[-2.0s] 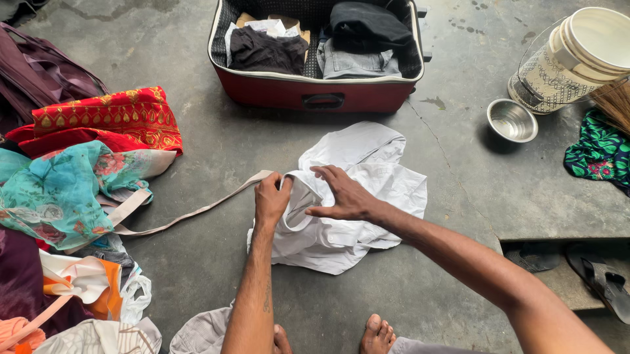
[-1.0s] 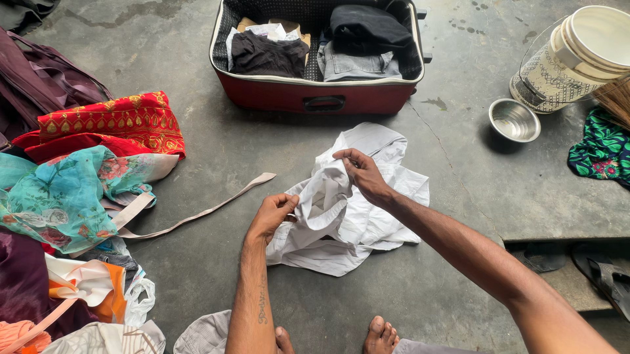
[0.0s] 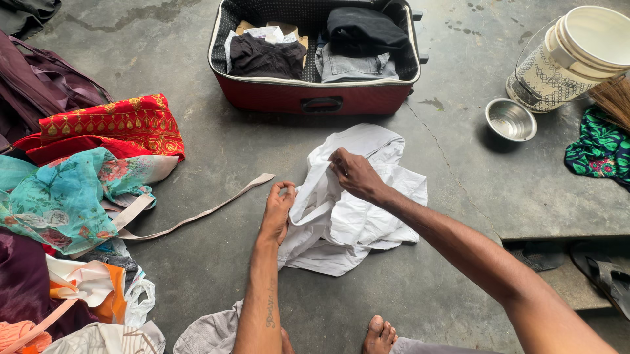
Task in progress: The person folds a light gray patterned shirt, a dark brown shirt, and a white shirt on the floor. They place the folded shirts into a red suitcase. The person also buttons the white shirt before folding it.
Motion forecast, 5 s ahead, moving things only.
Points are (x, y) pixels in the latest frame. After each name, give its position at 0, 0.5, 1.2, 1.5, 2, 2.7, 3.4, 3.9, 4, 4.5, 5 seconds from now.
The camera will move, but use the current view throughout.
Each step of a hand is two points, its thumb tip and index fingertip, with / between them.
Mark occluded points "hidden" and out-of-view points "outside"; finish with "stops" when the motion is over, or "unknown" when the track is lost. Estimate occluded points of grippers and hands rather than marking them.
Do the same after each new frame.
white long-sleeved shirt: (346, 205) (346, 204) (356, 199) (353, 195) (352, 182) (346, 192) (455, 130) (373, 139) (343, 162) (319, 164) (317, 169)
long beige fabric strap: (201, 215) (201, 215) (201, 215) (201, 215) (195, 216) (190, 232) stops
left hand: (295, 187)/(293, 182) (292, 185)/(297, 176) (306, 210)/(294, 180) (282, 190)/(278, 185) (256, 178)/(249, 167) (208, 189)/(191, 172) (380, 53)/(380, 51) (288, 63)/(293, 55) (263, 96)/(264, 87) (318, 265)/(328, 236) (296, 254)/(295, 255)
right hand: (332, 164)/(334, 161) (344, 182)/(322, 157) (354, 147)/(352, 135) (381, 129)/(380, 120) (401, 112)/(408, 109) (339, 151)/(346, 143) outside (328, 180)/(321, 171) (276, 227)/(273, 197) (400, 232)/(399, 222) (422, 228)/(427, 226)

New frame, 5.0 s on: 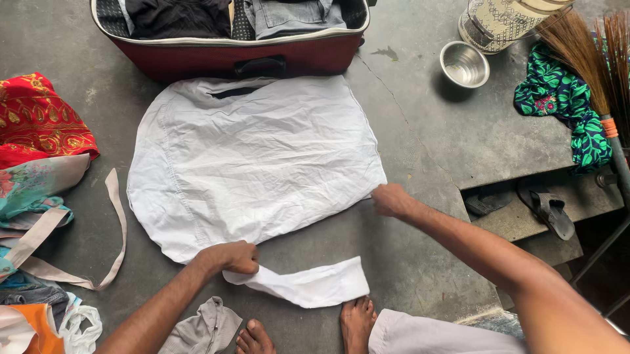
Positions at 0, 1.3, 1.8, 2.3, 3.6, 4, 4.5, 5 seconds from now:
white long-sleeved shirt: (258, 165) (279, 184) (275, 174) (274, 176) (279, 169) (274, 158) (276, 166) (283, 186)
left hand: (251, 268)/(251, 267) (288, 159)/(287, 139) (264, 147)/(252, 124) (261, 145)/(251, 123) (243, 117)/(227, 107) (319, 176)/(312, 153) (313, 206)/(310, 181) (286, 233)/(279, 204)
right hand: (377, 207)/(382, 203) (302, 158)/(300, 133) (304, 90)/(317, 72) (304, 96)/(310, 80) (341, 109)/(353, 90) (316, 172)/(321, 146) (371, 176)/(388, 157) (383, 206)/(387, 179)

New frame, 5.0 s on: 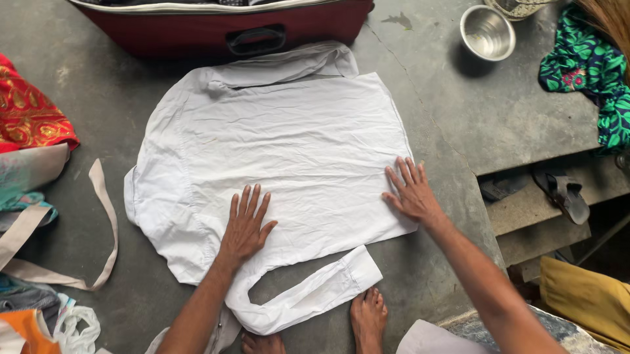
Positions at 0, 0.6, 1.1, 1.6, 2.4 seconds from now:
white long-sleeved shirt: (276, 172) (268, 185) (260, 183) (254, 168) (267, 145)
left hand: (280, 224)/(272, 193) (252, 327)/(254, 318) (202, 276)/(222, 257) (174, 192)/(182, 178) (205, 231)/(193, 220)
right hand: (382, 194)/(387, 165) (393, 257)/(388, 235) (396, 234)/(397, 226) (384, 180)/(381, 174) (297, 190)/(290, 174)

